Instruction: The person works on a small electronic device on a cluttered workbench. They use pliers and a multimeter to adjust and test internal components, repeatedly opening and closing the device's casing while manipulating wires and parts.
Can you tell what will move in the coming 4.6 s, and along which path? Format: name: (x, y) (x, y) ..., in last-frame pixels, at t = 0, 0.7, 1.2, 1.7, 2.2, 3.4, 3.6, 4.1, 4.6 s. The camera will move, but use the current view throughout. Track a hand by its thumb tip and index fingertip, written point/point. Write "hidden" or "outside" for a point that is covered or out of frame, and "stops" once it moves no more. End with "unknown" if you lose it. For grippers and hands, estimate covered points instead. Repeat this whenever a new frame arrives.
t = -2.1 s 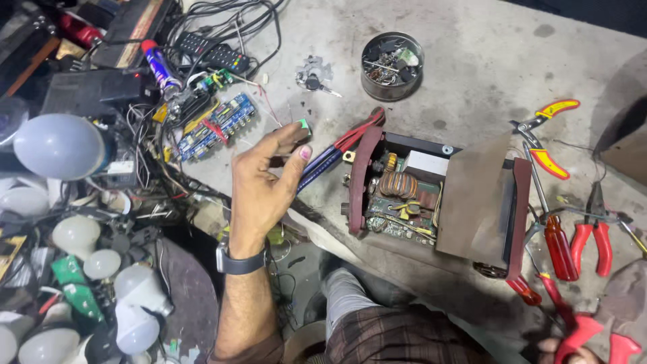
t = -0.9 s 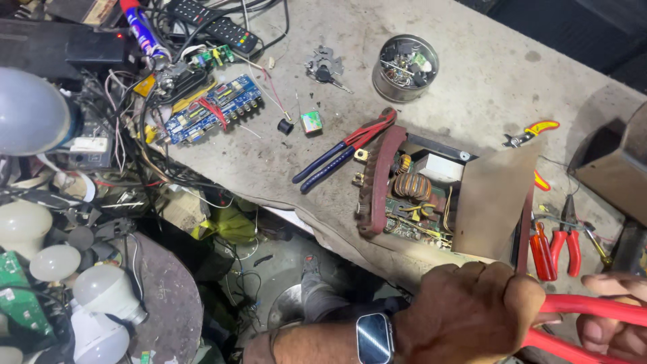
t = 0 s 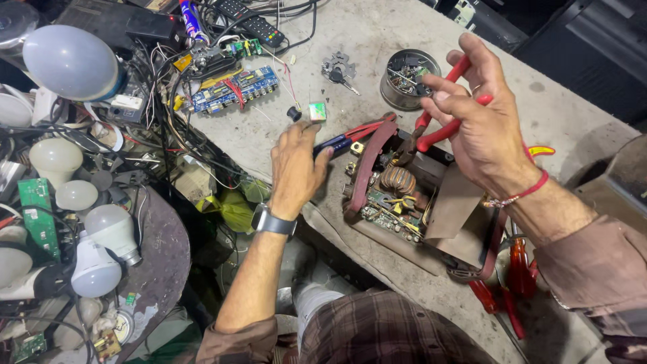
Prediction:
large red-handled combination pliers: (433, 126) (424, 130) (421, 138) (422, 134) (438, 140) (409, 159) (406, 166) (398, 175) (394, 172)
left hand: (332, 154)/(319, 128) (358, 144)/(358, 131) (378, 151)/(374, 127) (324, 157)/(318, 137) (328, 147)/(330, 136) (338, 158)/(358, 137) (336, 156)/(362, 133) (348, 147)/(362, 136) (355, 149)/(363, 148)
right hand: (441, 98)/(467, 32) (439, 104)/(474, 44) (446, 109)/(456, 83) (454, 83)/(453, 81) (477, 121)/(492, 81) (434, 157)/(472, 118) (436, 172)/(476, 141) (430, 197)/(441, 177) (405, 204)/(427, 179)

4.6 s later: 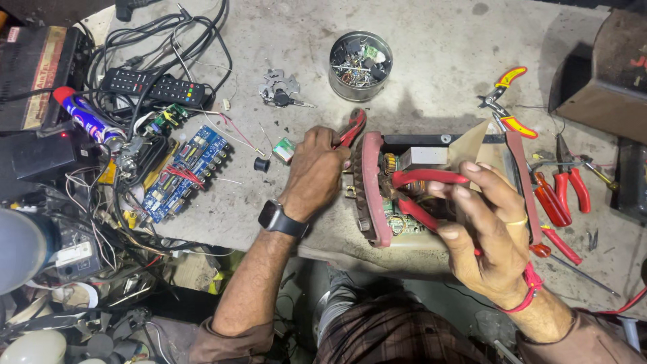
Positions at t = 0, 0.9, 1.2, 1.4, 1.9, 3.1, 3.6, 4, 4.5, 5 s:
large red-handled combination pliers: (412, 193) (407, 195) (414, 205) (418, 207) (446, 184) (440, 221) (430, 224) (420, 226) (419, 206) (409, 205)
left hand: (340, 165)/(346, 158) (394, 196)/(409, 164) (396, 202)/(400, 186) (400, 212)/(417, 192) (435, 190)/(448, 156) (417, 214)/(450, 194) (404, 222)/(445, 198) (407, 220)/(433, 211) (400, 189)/(404, 175) (377, 190)/(385, 191)
right hand: (441, 221)/(455, 190) (441, 214)/(453, 156) (448, 236)/(430, 184) (452, 252)/(434, 233) (509, 218)/(499, 175) (466, 267)/(503, 231) (446, 263)/(479, 236) (425, 260)/(463, 233) (434, 218)/(457, 219) (438, 222)/(452, 217)

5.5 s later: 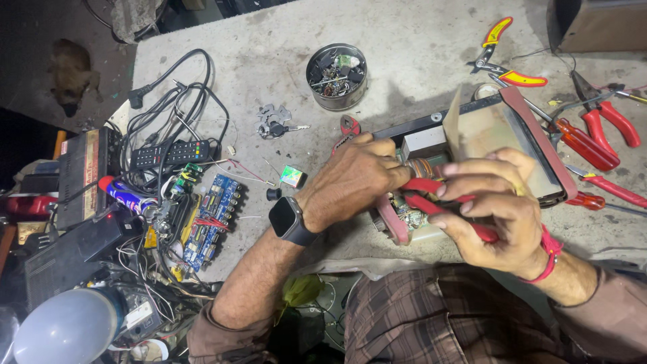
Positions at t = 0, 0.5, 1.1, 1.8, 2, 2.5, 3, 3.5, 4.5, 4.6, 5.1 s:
large red-handled combination pliers: (418, 194) (408, 178) (430, 182) (390, 184) (389, 188) (406, 202) (405, 192) (405, 191) (397, 187) (399, 188) (407, 191)
red and blue water-pump pliers: (347, 131) (347, 131) (347, 131) (385, 217) (395, 238) (416, 285) (501, 262) outside outside (408, 36) (365, 102)
left hand: (390, 190)/(397, 183) (442, 208)/(368, 112) (440, 163)/(421, 110) (405, 181)/(385, 158) (400, 186)/(380, 163) (408, 195)/(392, 164) (421, 189)/(401, 148) (442, 192)/(382, 154) (427, 194)/(392, 161) (427, 194)/(392, 162) (436, 200)/(401, 165)
right hand: (434, 220)/(476, 212) (385, 199)/(411, 166) (446, 287)/(462, 242) (323, 272)/(322, 251) (317, 294)/(313, 269) (461, 333)/(425, 289) (588, 285)/(583, 269) outside outside outside (372, 83)/outside

